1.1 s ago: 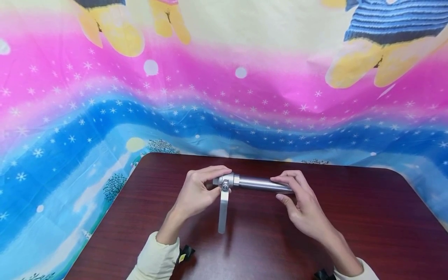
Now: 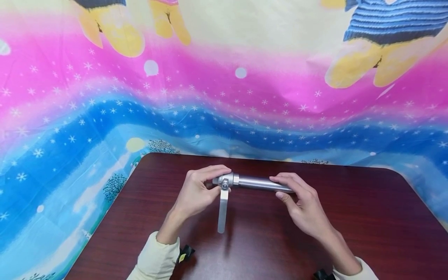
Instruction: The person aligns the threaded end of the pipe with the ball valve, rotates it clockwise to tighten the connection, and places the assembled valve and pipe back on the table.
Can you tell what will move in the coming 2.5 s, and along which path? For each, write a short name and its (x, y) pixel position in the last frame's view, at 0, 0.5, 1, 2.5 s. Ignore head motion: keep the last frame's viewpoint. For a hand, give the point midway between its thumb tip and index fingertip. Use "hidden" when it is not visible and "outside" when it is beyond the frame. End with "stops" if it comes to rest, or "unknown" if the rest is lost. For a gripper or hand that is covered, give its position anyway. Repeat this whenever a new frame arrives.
steel ball valve with lever handle: (225, 184) (225, 185) (225, 192) (224, 204)
silver metal pipe: (265, 184) (265, 186) (263, 193) (259, 205)
left hand: (228, 178) (229, 181) (228, 188) (227, 202)
right hand: (277, 186) (275, 188) (272, 196) (266, 208)

